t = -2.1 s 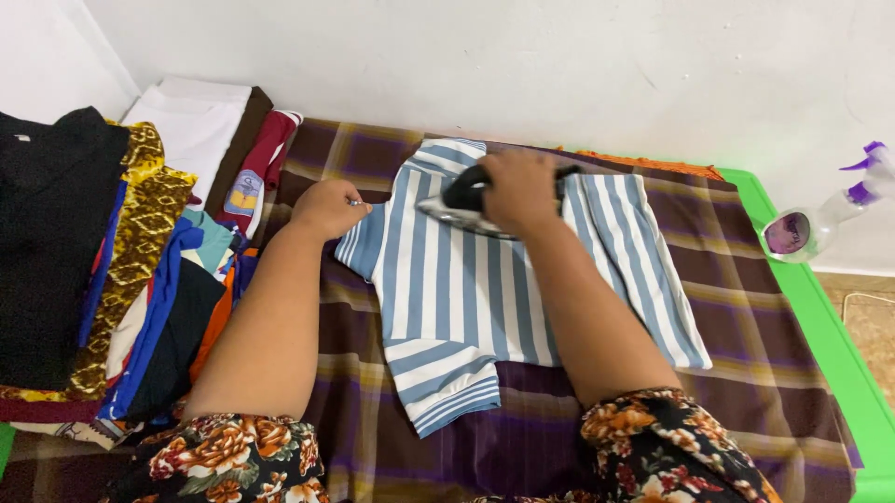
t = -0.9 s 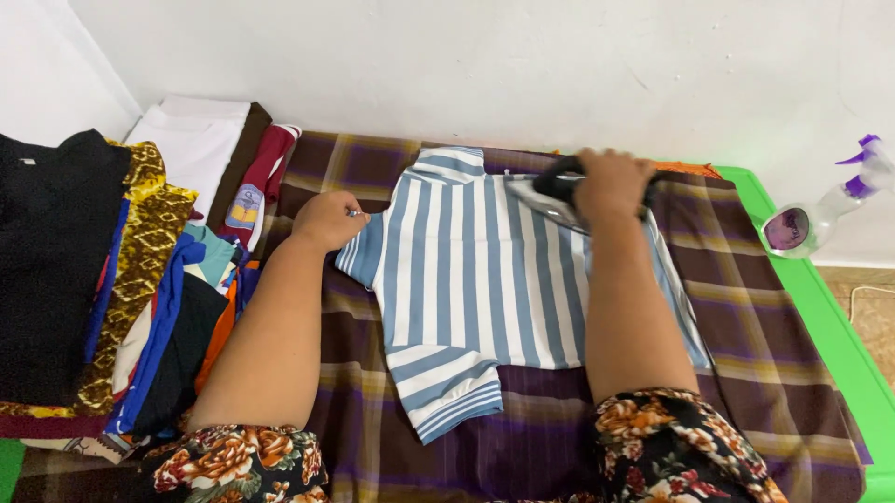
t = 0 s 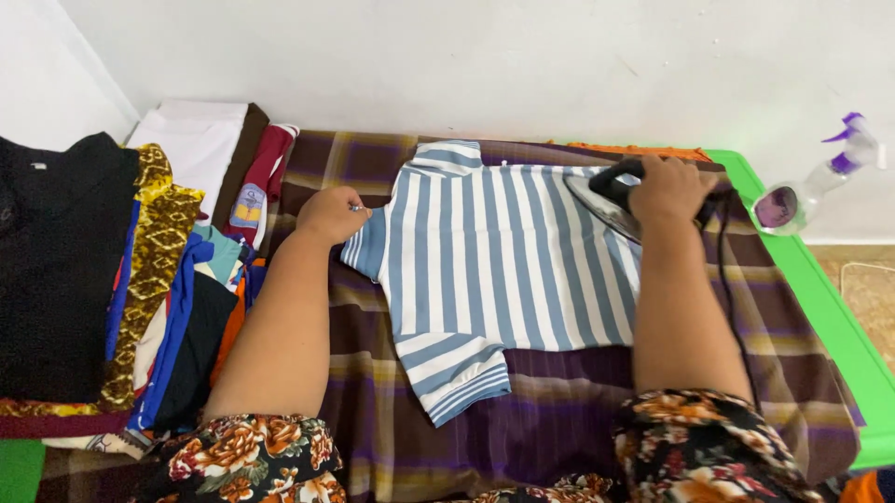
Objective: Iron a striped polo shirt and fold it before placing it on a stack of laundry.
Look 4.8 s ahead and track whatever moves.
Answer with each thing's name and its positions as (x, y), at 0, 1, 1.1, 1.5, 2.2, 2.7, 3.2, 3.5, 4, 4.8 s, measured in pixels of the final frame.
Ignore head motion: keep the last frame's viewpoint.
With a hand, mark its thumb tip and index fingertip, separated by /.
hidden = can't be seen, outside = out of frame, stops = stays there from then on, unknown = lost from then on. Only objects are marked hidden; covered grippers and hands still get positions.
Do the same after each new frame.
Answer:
black clothes iron: (633, 201) (620, 259) (584, 271) (504, 293) (464, 324) (590, 268) (570, 266) (673, 265) (640, 307) (671, 210)
left hand: (371, 214)/(359, 212) (369, 242)/(355, 237) (369, 240)/(358, 237) (369, 239)/(360, 236) (364, 240)/(356, 236) (366, 240)/(360, 235) (360, 238)/(357, 234) (361, 237)/(356, 228) (484, 294)/(476, 238) (485, 250)/(465, 207)
right hand: (644, 182)/(639, 167) (639, 250)/(629, 236) (600, 262)/(589, 246) (521, 280)/(514, 268) (485, 305)/(476, 298) (604, 259)/(596, 243) (590, 264)/(582, 248) (687, 255)/(675, 239) (660, 295)/(654, 283) (686, 182)/(701, 169)

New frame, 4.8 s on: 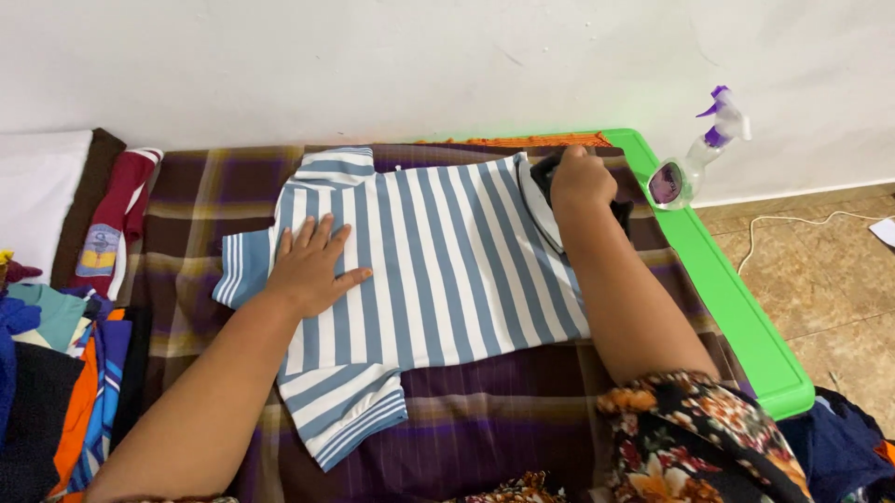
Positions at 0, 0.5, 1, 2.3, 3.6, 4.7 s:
black clothes iron: (559, 200) (596, 225) (659, 151) (673, 177) stops
blue and white striped polo shirt: (406, 277) (406, 277) (406, 277) (433, 294) (428, 301) (412, 310)
left hand: (369, 270)/(347, 226) (363, 259)/(335, 220) (360, 243)/(324, 213) (310, 296)/(314, 275) (284, 224)/(269, 210) (353, 478)/(356, 422)
right hand: (568, 171)/(582, 156) (610, 191)/(625, 181) (670, 168)/(685, 158) (565, 225)/(555, 215) (550, 205)/(557, 194) (560, 366)/(550, 346)

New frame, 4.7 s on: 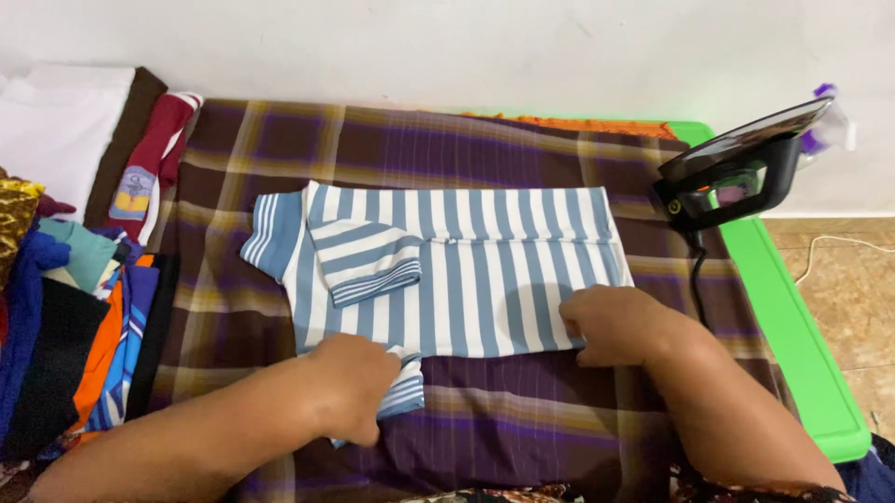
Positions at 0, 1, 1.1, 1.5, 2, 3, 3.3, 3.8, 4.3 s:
blue and white striped polo shirt: (441, 277) (445, 231) (439, 234) (446, 234) (442, 232) (374, 227) (379, 233) (358, 183) (397, 255)
left hand: (367, 437)/(373, 382) (326, 187)/(318, 177) (334, 194)/(326, 163) (407, 267)/(385, 199) (413, 251)/(404, 192) (320, 218)/(312, 179) (334, 220)/(304, 179) (383, 215)/(375, 214) (299, 151)/(294, 151)
right hand: (588, 354)/(580, 332) (609, 211)/(616, 189) (604, 213)/(611, 184) (546, 236)/(562, 194) (587, 223)/(596, 196) (459, 264)/(446, 243) (458, 233)/(470, 216) (398, 198)/(393, 196) (448, 281)/(432, 266)

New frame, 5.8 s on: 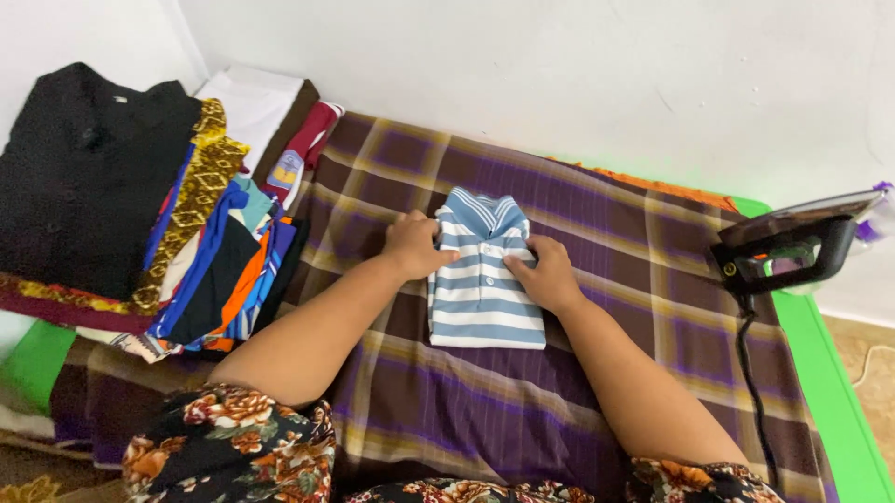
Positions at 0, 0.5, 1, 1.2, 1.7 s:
blue and white striped polo shirt: (484, 272) (427, 247) (72, 171) (105, 181) (172, 181)
left hand: (457, 257)/(434, 232) (393, 218)/(383, 189) (53, 80)/outside (189, 140)/(145, 95) (366, 182)/(329, 84)
right hand: (507, 259)/(524, 241) (485, 231)/(485, 182) (173, 145)/(218, 105) (257, 159)/(284, 136) (527, 299)/(531, 277)

